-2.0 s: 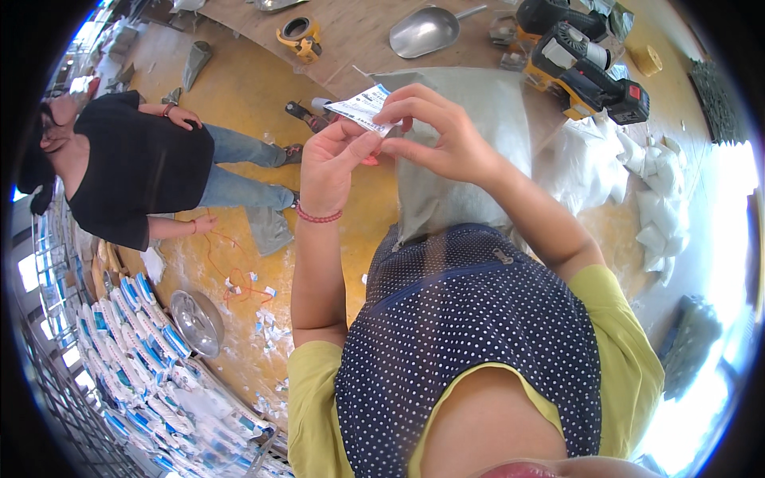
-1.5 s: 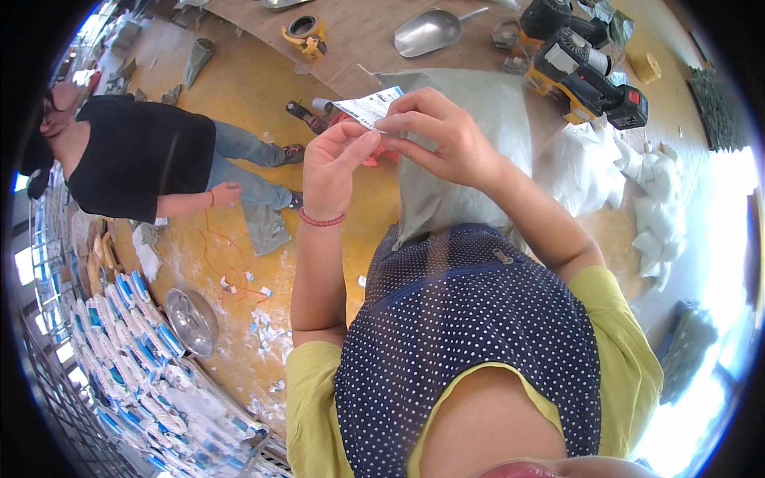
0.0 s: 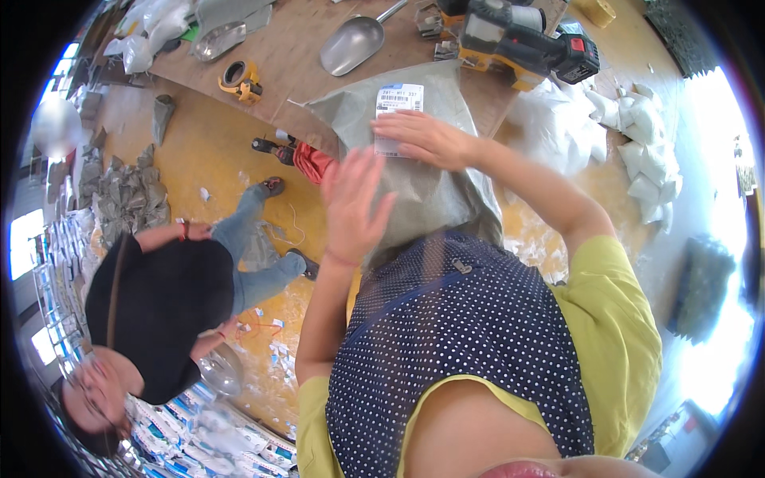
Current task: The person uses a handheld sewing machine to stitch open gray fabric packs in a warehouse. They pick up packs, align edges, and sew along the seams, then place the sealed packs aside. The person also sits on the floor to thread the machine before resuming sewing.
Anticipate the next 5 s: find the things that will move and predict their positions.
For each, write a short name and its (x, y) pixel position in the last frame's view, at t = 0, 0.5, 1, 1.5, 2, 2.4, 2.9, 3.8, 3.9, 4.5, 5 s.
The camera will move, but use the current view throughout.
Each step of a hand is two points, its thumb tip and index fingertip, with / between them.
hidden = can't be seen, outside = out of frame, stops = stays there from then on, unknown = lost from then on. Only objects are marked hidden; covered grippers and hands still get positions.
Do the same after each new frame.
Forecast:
white shipping label: (398, 117) (390, 125) (373, 131) (412, 100) (492, 265) (513, 329) (466, 304) (470, 271) (471, 273) (474, 278) (477, 282)
gray fabric pack: (412, 161) (409, 158) (399, 167) (443, 167) (536, 296) (482, 341) (448, 303) (448, 275) (450, 276) (460, 285) (459, 284)
yellow and black handheld sewing machine: (516, 42) (516, 42) (512, 35) (543, 114) (508, 318) (447, 348) (425, 324) (459, 328) (459, 328) (434, 324) (468, 338)
left hand: (383, 196)/(369, 160) (382, 203)/(360, 181) (365, 231)/(378, 234) (390, 212)/(392, 212) (494, 334)/(510, 305) (482, 338)/(476, 335) (452, 299)/(445, 298) (444, 231)/(441, 228) (447, 234)/(454, 227) (447, 303)/(452, 309) (447, 304)/(450, 308)
right hand: (402, 159)/(381, 134) (392, 182)/(368, 165) (535, 49)/(531, 27) (535, 131)/(545, 116) (496, 316)/(505, 318) (437, 340)/(444, 341) (422, 319)/(421, 323) (449, 308)/(446, 306) (453, 306)/(449, 305) (431, 318)/(428, 322) (453, 333)/(451, 334)

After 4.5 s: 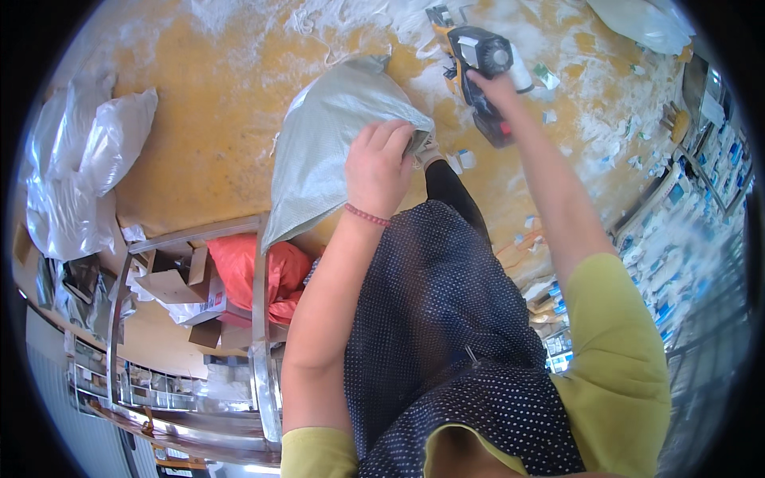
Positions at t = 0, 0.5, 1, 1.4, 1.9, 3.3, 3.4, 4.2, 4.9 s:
gray fabric pack: (335, 137) (333, 145) (320, 146) (306, 137) (276, 169) (342, 112) (337, 121) (90, 323) hidden
yellow and black handheld sewing machine: (482, 74) (507, 134) (440, 141) (372, 156) (281, 207) (589, 188) (582, 201) (740, 196) hidden
left hand: (403, 150)/(413, 131) (403, 156)/(411, 146) (411, 136)/(414, 131) (307, 194)/(311, 163) (284, 204)/(289, 193) (308, 173)/(310, 165) (305, 174)/(303, 169) (87, 376)/(86, 376) unknown
right hand: (469, 75)/(480, 70) (495, 160)/(499, 151) (441, 161)/(451, 162) (381, 169)/(392, 162) (331, 217)/(335, 206) (568, 206)/(574, 194) (570, 211)/(578, 201) (694, 191)/(693, 188) unknown

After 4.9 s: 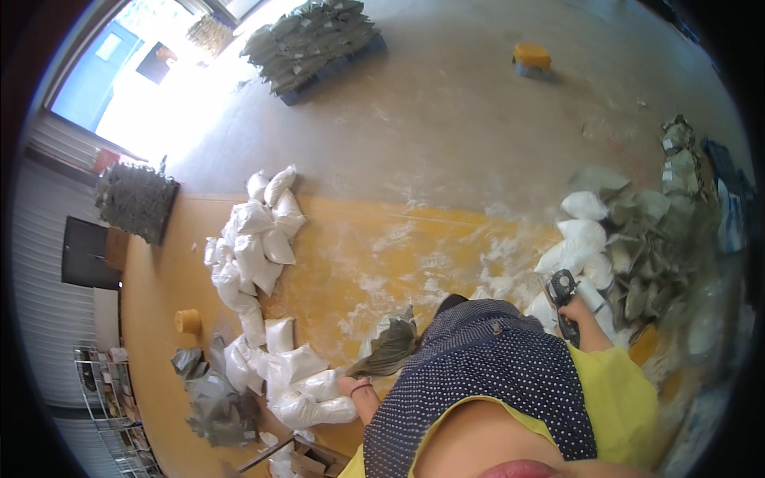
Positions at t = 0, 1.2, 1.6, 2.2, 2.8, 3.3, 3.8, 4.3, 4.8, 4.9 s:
gray fabric pack: (388, 345) (337, 115) (327, 73) (288, 8) (271, 14) hidden hidden hidden hidden hidden
yellow and black handheld sewing machine: (564, 296) (439, 58) (415, 33) (410, 18) (401, 31) (392, 44) (425, 37) (467, 39) (563, 55) (577, 60)
left hand: (341, 373)/(345, 369) (312, 130)/(315, 128) (306, 80)/(309, 80) (266, 2)/(264, 2) (269, 19)/(270, 19) outside outside/(409, 0) outside (522, 9)/(522, 11) (531, 13)/(531, 15)
right hand: (560, 310)/(563, 310) (441, 65)/(442, 64) (414, 36)/(417, 37) (406, 22)/(408, 22) (381, 19)/(384, 19) (381, 43)/(383, 46) (415, 32)/(416, 37) (465, 36)/(464, 38) (554, 50)/(553, 49) (567, 54)/(566, 55)

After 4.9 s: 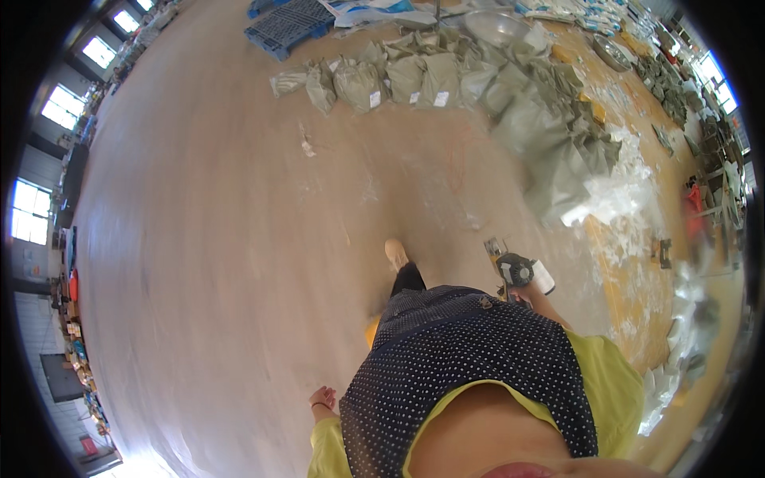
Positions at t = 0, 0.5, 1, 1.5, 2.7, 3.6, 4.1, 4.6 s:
yellow and black handheld sewing machine: (515, 271) (474, 191) (404, 110) (355, 88) (346, 73) (346, 75) (346, 66) (346, 64)
gray fabric pack: hidden hidden (348, 64) (348, 64) (348, 68) (343, 51) (344, 34) (360, 46)
left hand: (323, 386)/(325, 383) (230, 201)/(233, 199) (240, 234)/(243, 237) (195, 119)/(196, 121) (355, 55)/(354, 54) (333, 42)/(336, 39) (351, 23)/(351, 26) (376, 33)/(378, 35)
right hand: (509, 292)/(512, 291) (469, 209)/(473, 209) (402, 120)/(405, 123) (348, 95)/(353, 98) (333, 72)/(340, 73) (334, 74)/(340, 75) (337, 65)/(344, 67) (336, 64)/(348, 64)

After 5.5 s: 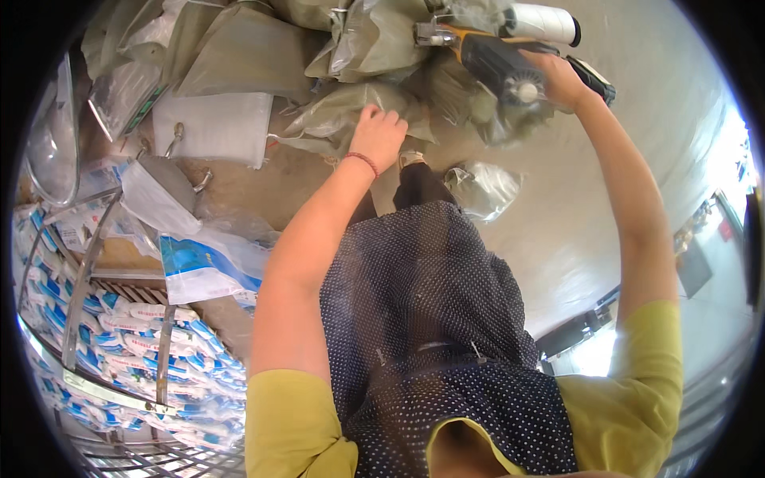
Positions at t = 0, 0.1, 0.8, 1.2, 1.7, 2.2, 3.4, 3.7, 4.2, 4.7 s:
yellow and black handheld sewing machine: (502, 62) (502, 68) (510, 155) (500, 148) (497, 143) (471, 138) (373, 131) (356, 128) (510, 102) (603, 77)
gray fabric pack: (349, 116) (349, 117) (352, 116) (363, 116) (362, 111) (350, 115) hidden hidden (403, 100) (403, 100)
left hand: (399, 152)/(408, 120) (397, 139)/(401, 134) (404, 145)/(415, 125) (407, 146)/(404, 141) (420, 147)/(422, 140) (425, 138)/(426, 134) (290, 91)/(324, 103) (294, 106)/(322, 111) (352, 79)/(342, 56) (386, 13)/(367, 9)
right hand: (543, 84)/(523, 54) (541, 84)/(521, 54) (491, 175)/(500, 164) (481, 166)/(485, 162) (474, 166)/(482, 155) (452, 153)/(452, 170) (372, 173)/(375, 166) (370, 171)/(371, 165) (493, 134)/(510, 126) (594, 98)/(597, 102)

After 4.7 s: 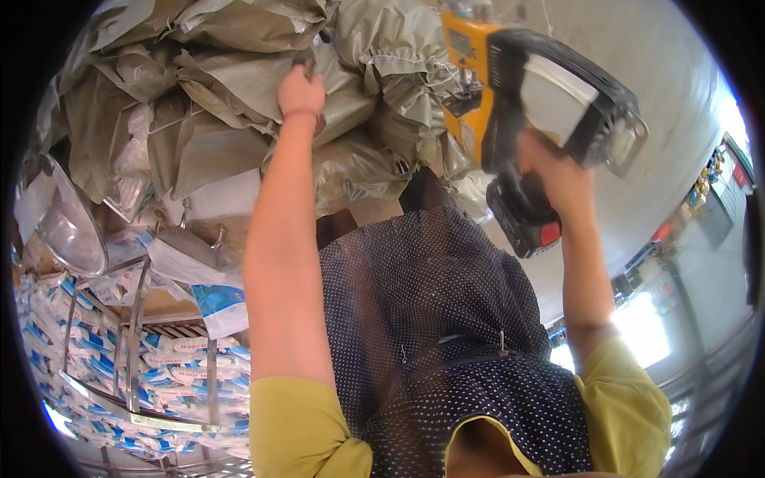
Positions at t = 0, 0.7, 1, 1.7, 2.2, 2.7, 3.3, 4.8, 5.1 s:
yellow and black handheld sewing machine: (532, 108) (328, 34) (300, 53) (322, 75) (332, 117) (306, 148) (260, 175) (346, 171) (332, 169)
gray fabric pack: (323, 98) (337, 103) (324, 111) (318, 121) (297, 125) (307, 125) (320, 125) (262, 142) (254, 141)
left hand: (322, 74)/(306, 72) (336, 75)/(334, 72) (335, 64)/(330, 68) (317, 145)/(307, 121) (294, 149)/(281, 121) (270, 140)/(299, 131) (286, 159)/(302, 154) (252, 175)/(246, 166) (232, 176)/(223, 166)
right hand: (521, 138)/(526, 140) (317, 50)/(324, 27) (309, 71)/(311, 49) (313, 97)/(347, 100) (345, 139)/(350, 137) (335, 172)/(335, 159) (288, 191)/(296, 177) (357, 226)/(363, 231) (345, 216)/(349, 211)

